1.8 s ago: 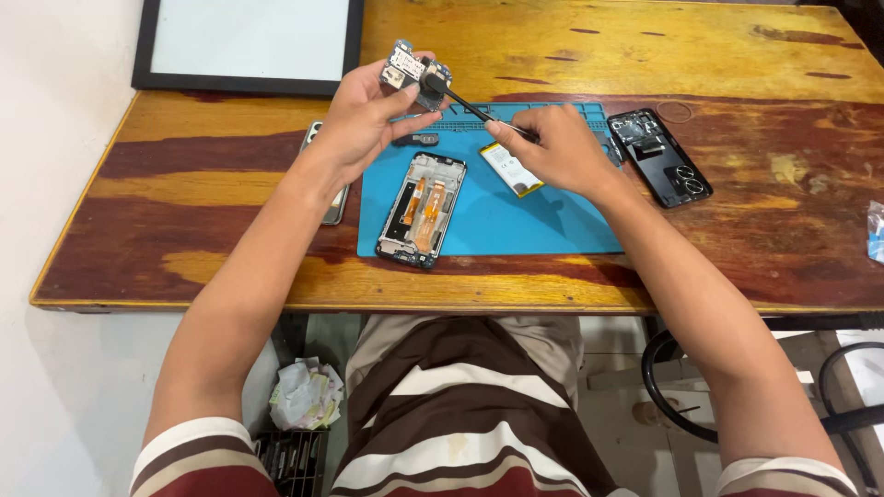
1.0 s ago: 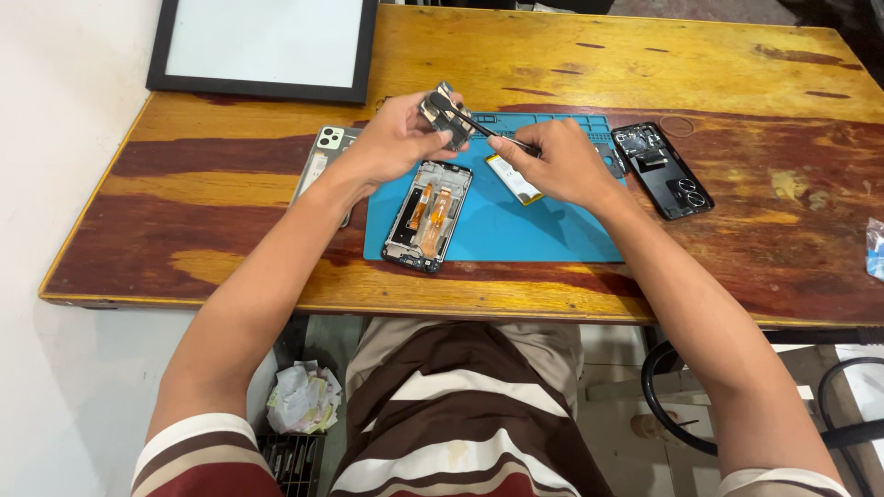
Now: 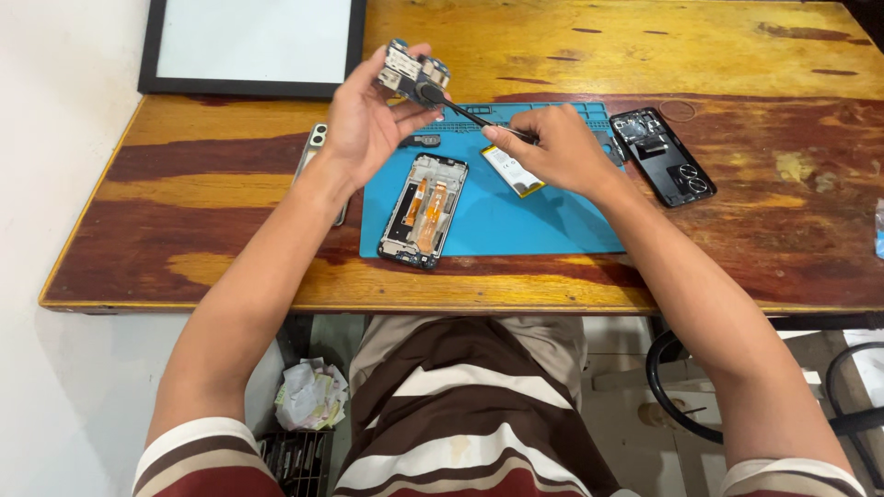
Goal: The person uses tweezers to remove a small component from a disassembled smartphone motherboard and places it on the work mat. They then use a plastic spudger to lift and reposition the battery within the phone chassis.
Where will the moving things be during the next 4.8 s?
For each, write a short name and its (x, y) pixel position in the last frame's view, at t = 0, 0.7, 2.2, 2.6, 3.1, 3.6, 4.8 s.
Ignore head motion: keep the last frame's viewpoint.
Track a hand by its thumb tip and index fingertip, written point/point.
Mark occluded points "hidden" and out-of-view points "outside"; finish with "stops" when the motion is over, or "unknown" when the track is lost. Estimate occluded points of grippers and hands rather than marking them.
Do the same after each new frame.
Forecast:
smartphone motherboard: (414, 75) (432, 85) (432, 76) (439, 84) (426, 78) (413, 95) (463, 119)
black cleaning brush: (478, 117) (480, 123) (491, 109) (482, 123) (478, 122) (503, 133) hidden
left hand: (378, 51)/(428, 47) (402, 62)/(446, 61) (396, 56)/(442, 49) (407, 58)/(453, 58) (393, 53)/(431, 49) (436, 117)/(426, 62) (481, 163)/(467, 74)
right hand: (487, 133)/(519, 154) (489, 135)/(520, 153) (500, 126)/(530, 149) (491, 139)/(521, 148) (487, 138)/(526, 146) (515, 149)/(550, 145) (491, 135)/(493, 135)

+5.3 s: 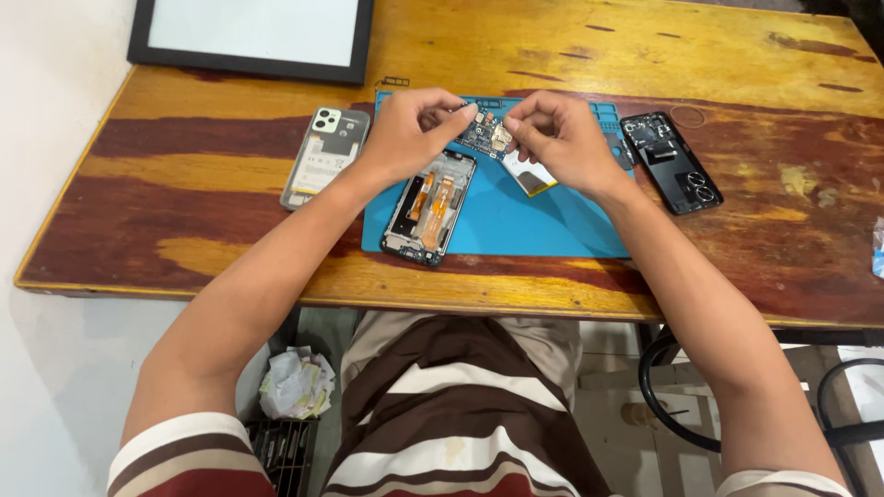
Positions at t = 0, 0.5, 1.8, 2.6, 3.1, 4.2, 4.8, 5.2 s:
smartphone motherboard: (485, 134) (480, 134) (454, 115) (450, 122) (444, 128) (442, 145) stops
left hand: (469, 117)/(465, 118) (462, 102)/(451, 129) (444, 102)/(438, 99) (440, 97)/(442, 104) (457, 125)/(447, 120) (459, 150)/(453, 139) stops
right hand: (509, 124)/(508, 127) (507, 125)/(507, 127) (463, 174)/(481, 169) (476, 175)/(479, 166) (466, 166)/(470, 167) (470, 160)/(471, 163) stops

